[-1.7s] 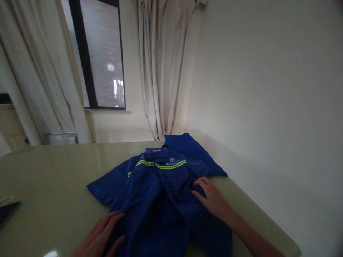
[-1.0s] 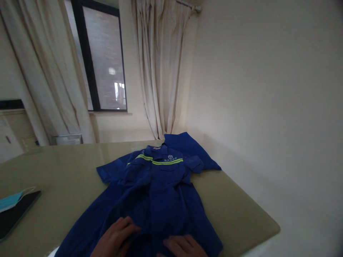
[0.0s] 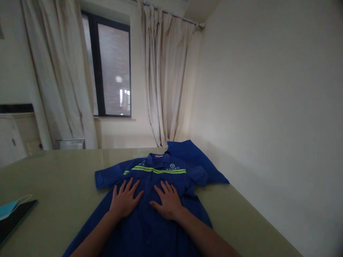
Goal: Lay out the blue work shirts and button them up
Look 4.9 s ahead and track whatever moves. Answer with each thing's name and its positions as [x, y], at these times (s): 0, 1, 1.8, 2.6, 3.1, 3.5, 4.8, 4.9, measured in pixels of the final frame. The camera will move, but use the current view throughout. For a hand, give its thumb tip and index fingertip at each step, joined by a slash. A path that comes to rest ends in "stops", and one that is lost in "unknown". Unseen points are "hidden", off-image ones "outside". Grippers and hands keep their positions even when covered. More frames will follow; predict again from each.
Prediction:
blue work shirt with neon stripes: [149, 206] [142, 205] [147, 203] [149, 197] [146, 193] [147, 192] [147, 188] [147, 188]
left hand: [142, 192]/[139, 180] [134, 196]/[137, 185] [145, 190]/[146, 180] [145, 182]/[146, 175] [141, 175]/[145, 170] [142, 189]/[147, 184] [142, 210]/[146, 209] [142, 211]/[146, 210]
right hand: [150, 202]/[154, 185] [144, 190]/[149, 184] [179, 161]/[180, 162] [185, 150]/[183, 147] [146, 218]/[146, 196] [153, 194]/[152, 191] [160, 194]/[157, 199] [157, 196]/[158, 199]

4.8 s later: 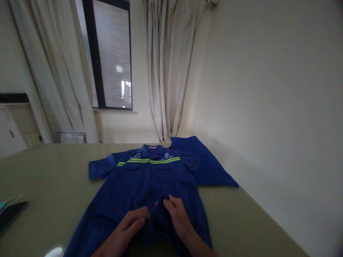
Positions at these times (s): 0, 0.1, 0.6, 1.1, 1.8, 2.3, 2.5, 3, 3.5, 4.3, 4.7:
left hand: [144, 218]/[148, 214] [143, 219]/[147, 215] [145, 226]/[152, 224] [148, 226]/[156, 224] [151, 226]/[155, 219] [152, 219]/[154, 217] [152, 221]/[154, 219] [152, 216]/[152, 216] [150, 216]/[150, 218] [154, 213]/[151, 215] [150, 213]/[150, 211]
right hand: [164, 199]/[160, 203] [160, 201]/[161, 204] [157, 211]/[160, 216] [156, 208]/[157, 209] [157, 208]/[159, 211] [155, 214]/[157, 214] [155, 213]/[156, 215] [155, 219]/[149, 218] [153, 213]/[154, 218] [154, 216]/[154, 219] [153, 218]/[149, 219]

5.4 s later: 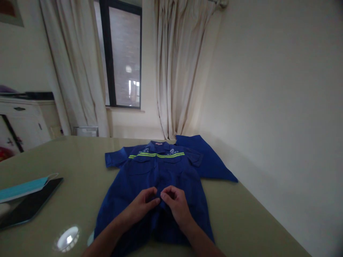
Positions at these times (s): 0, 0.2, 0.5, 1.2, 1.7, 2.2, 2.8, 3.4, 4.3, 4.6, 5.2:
blue work shirt with neon stripes: [156, 184] [157, 186] [157, 192] [157, 199] [156, 185] [158, 187] [158, 189] [158, 189] [158, 189] [158, 188] [158, 186]
left hand: [162, 198]/[160, 199] [159, 199]/[159, 196] [158, 202]/[158, 204] [153, 221]/[156, 206] [154, 193]/[160, 190] [158, 192]/[161, 195] [155, 192]/[163, 188] [159, 188]/[159, 187] [159, 193]/[161, 185] [157, 192]/[163, 190] [156, 190]/[160, 191]
right hand: [161, 193]/[162, 196] [161, 193]/[162, 197] [161, 202]/[159, 199] [172, 224]/[171, 217] [158, 196]/[162, 189] [165, 187]/[162, 185] [163, 189]/[160, 190] [163, 190]/[160, 188] [163, 187]/[163, 191] [163, 187]/[163, 192] [162, 186]/[161, 190]

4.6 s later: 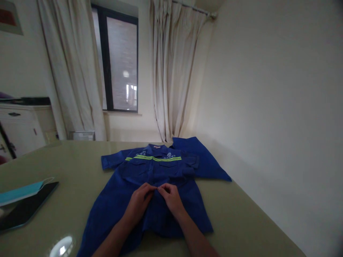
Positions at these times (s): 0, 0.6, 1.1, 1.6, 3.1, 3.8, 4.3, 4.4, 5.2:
left hand: [152, 193]/[158, 191] [151, 191]/[156, 192] [151, 191]/[155, 192] [153, 195]/[153, 196] [148, 187]/[152, 183] [146, 187]/[149, 187] [147, 185]/[153, 184] [146, 185]/[152, 184] [151, 184]/[152, 182]
right hand: [158, 187]/[158, 193] [157, 187]/[156, 191] [157, 190]/[156, 192] [155, 190]/[155, 194] [160, 186]/[157, 184] [154, 184]/[150, 185] [154, 182]/[150, 184] [154, 181]/[150, 183] [154, 184]/[152, 183]

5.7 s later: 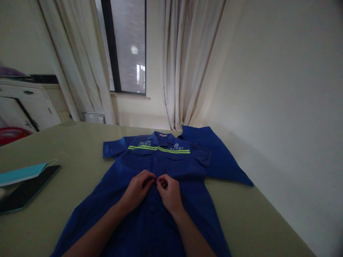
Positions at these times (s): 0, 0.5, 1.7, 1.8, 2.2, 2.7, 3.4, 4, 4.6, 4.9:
blue work shirt with neon stripes: [154, 186] [153, 186] [155, 187] [155, 187] [155, 187] [157, 188] [158, 190] [157, 190] [155, 187] [152, 201]
left hand: [153, 180]/[157, 179] [148, 179]/[152, 175] [152, 180]/[156, 179] [152, 180]/[155, 179] [153, 177]/[158, 178] [156, 177]/[158, 173] [157, 182]/[158, 178] [157, 181]/[157, 179] [148, 178]/[149, 169] [145, 204]/[148, 186]
right hand: [158, 181]/[155, 183] [159, 180]/[155, 181] [161, 178]/[158, 179] [161, 178]/[158, 179] [161, 178]/[158, 178] [162, 179]/[158, 177] [166, 175]/[164, 177] [162, 180]/[161, 180] [161, 189]/[162, 174] [156, 205]/[160, 194]

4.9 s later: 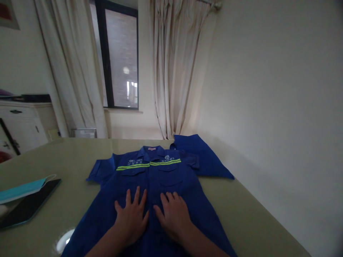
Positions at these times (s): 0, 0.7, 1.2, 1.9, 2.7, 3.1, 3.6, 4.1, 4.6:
blue work shirt with neon stripes: [151, 201] [153, 198] [153, 199] [153, 198] [153, 198] [153, 198] [153, 198] [153, 198] [155, 215]
left hand: [146, 206]/[147, 190] [150, 182]/[154, 181] [150, 179]/[153, 179] [150, 179]/[153, 179] [150, 179]/[154, 178] [151, 178]/[154, 178] [152, 180]/[151, 177] [150, 178]/[151, 178] [146, 200]/[153, 187]
right hand: [156, 203]/[159, 194] [156, 184]/[156, 182] [157, 178]/[154, 180] [157, 177]/[154, 179] [156, 179]/[153, 180] [156, 179]/[153, 179] [157, 178]/[155, 179] [161, 178]/[157, 172] [155, 182]/[159, 182]

